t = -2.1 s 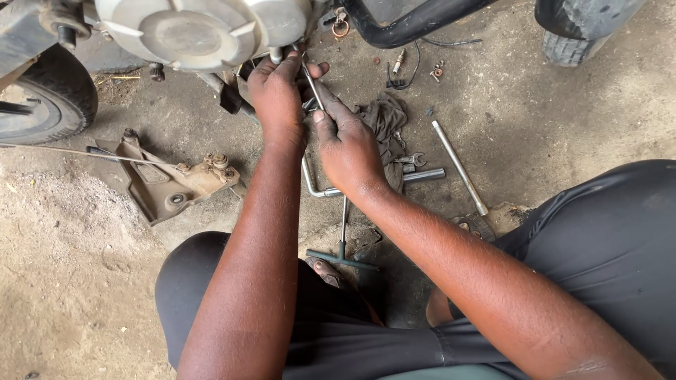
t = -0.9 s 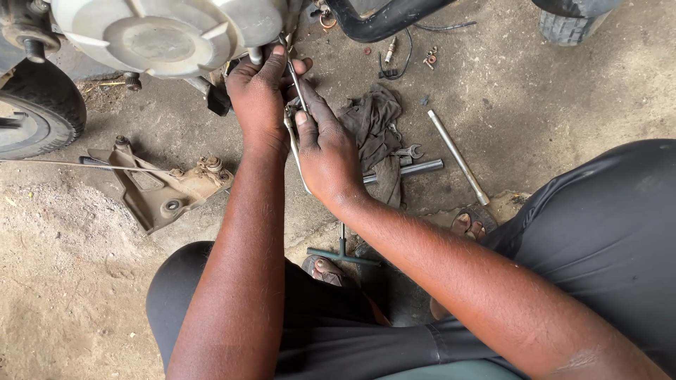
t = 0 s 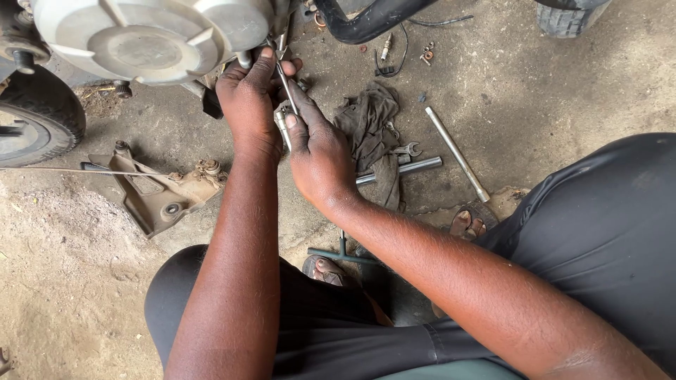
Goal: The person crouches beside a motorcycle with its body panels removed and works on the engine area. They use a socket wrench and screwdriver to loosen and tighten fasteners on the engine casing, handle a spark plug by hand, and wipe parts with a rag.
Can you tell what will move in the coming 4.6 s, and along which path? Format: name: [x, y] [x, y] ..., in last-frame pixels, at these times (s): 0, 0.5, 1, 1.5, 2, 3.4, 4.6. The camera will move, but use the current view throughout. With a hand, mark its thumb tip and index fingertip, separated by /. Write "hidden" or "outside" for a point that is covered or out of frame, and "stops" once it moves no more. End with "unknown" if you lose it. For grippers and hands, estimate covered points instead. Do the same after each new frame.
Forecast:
green-handled screwdriver: [295, 111] [295, 112] [294, 112] [295, 110] [292, 107] [303, 107] [300, 97]
right hand: [290, 117]/[289, 80] [291, 120]/[291, 84] [290, 118]/[291, 85] [289, 117]/[286, 77] [291, 113]/[291, 89] [296, 110]/[292, 79] [299, 119]/[302, 75]

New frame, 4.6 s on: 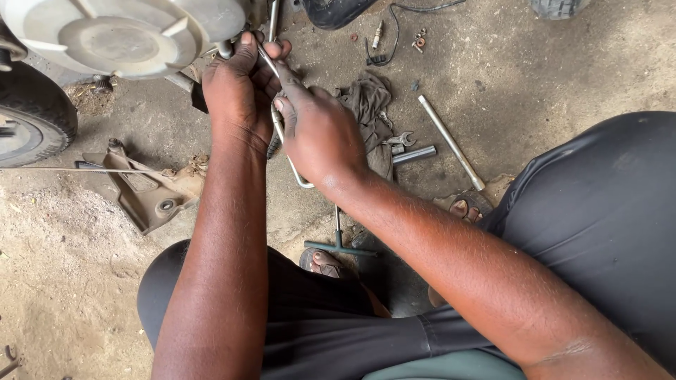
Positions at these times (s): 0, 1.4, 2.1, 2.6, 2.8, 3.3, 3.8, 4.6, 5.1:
green-handled screwdriver: [281, 82] [272, 72] [276, 72] [288, 76] [295, 87] [271, 83] [284, 83] [372, 154] [381, 139]
left hand: [245, 36]/[255, 37] [252, 50]/[263, 44] [275, 93]/[289, 97] [288, 127]/[297, 130] [258, 175]/[257, 167] [269, 212]/[263, 193] [301, 228]/[286, 203] [289, 230]/[272, 193] unknown
right hand: [282, 105]/[282, 59] [283, 91]/[280, 40] [278, 90]/[277, 49] [303, 100]/[292, 54] [302, 109]/[303, 73] [271, 97]/[273, 56] [313, 110]/[290, 57] [384, 166]/[383, 157] [386, 156]/[391, 148]

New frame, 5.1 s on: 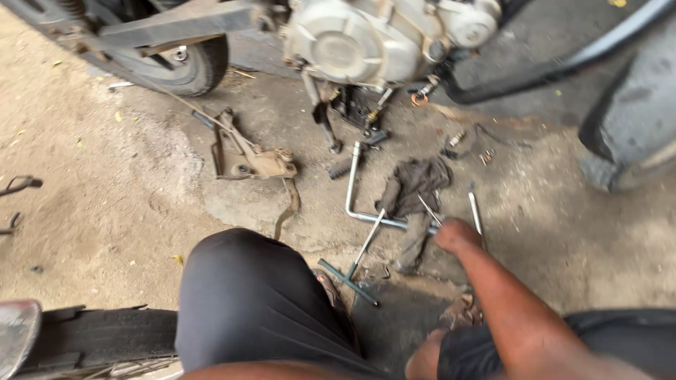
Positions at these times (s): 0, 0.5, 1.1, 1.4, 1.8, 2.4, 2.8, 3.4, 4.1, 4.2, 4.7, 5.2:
green-handled screwdriver: [438, 221] [450, 194] [465, 201] stops
T-handle socket wrench with dark green handle: [367, 244] [367, 244] [367, 244] [372, 245] [387, 223] [361, 156] [284, 170] [274, 129] [298, 138] [299, 133] [298, 141] [309, 140]
right hand: [440, 235]/[445, 232] [448, 229]/[458, 218] [401, 246]/[404, 248] [372, 249]/[368, 244] [392, 230]/[385, 221] [346, 147]/[334, 143] [272, 137]/[260, 132] [236, 163]/[238, 171] [233, 182]/[236, 181] [238, 181]/[237, 182] [243, 183]/[247, 182] [261, 181]/[256, 186]

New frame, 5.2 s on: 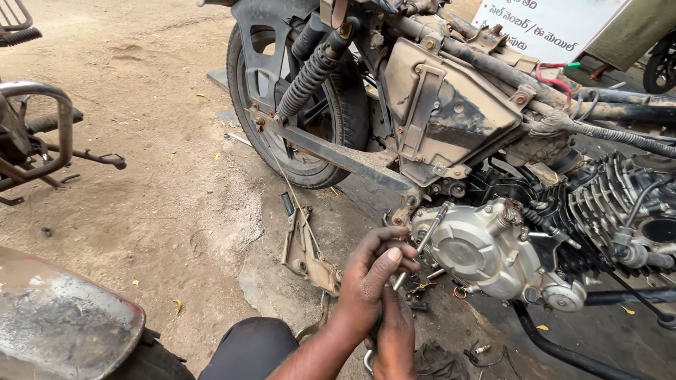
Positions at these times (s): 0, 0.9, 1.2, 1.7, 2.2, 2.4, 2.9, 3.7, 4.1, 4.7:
T-handle socket wrench with dark green handle: [410, 266] [466, 283] [452, 270] [450, 256] [449, 245] [438, 267] [482, 294] [361, 345] [369, 356] [369, 356]
dirty grey-brown rag: [438, 362] [438, 362] [438, 362] [438, 362] [438, 362] [438, 362] [438, 362] [438, 362] [433, 351] [415, 328]
left hand: [397, 252]/[405, 233] [478, 354]/[505, 324] [401, 267]/[432, 258] [449, 270]/[461, 258] [481, 268]/[489, 248] [486, 302]/[497, 286] [487, 315]/[495, 291] [436, 254]/[435, 242] [411, 230]/[413, 226] [400, 210]/[402, 211]
right hand: [392, 285]/[375, 282] [451, 331]/[438, 320] [414, 300]/[410, 286] unknown

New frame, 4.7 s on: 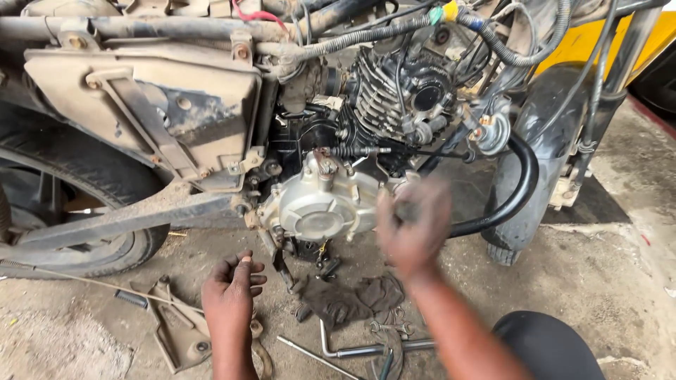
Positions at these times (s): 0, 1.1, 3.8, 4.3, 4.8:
green-handled screwdriver: [414, 298] [414, 298] [418, 333] [445, 337] [634, 297]
small open-ended spanner: [389, 328] [389, 328] [389, 328] [409, 332] [567, 307]
right hand: [378, 192]/[397, 191] [441, 327]/[428, 311] [413, 353]/[408, 341] [428, 347]/[427, 335] [592, 310]/[584, 287]

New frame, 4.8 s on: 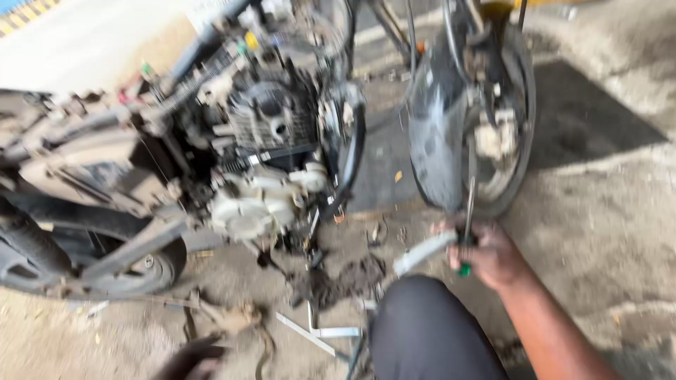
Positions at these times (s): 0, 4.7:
green-handled screwdriver: [468, 230] [306, 232]
right hand: [449, 249]/[441, 230] [294, 250]/[299, 242]

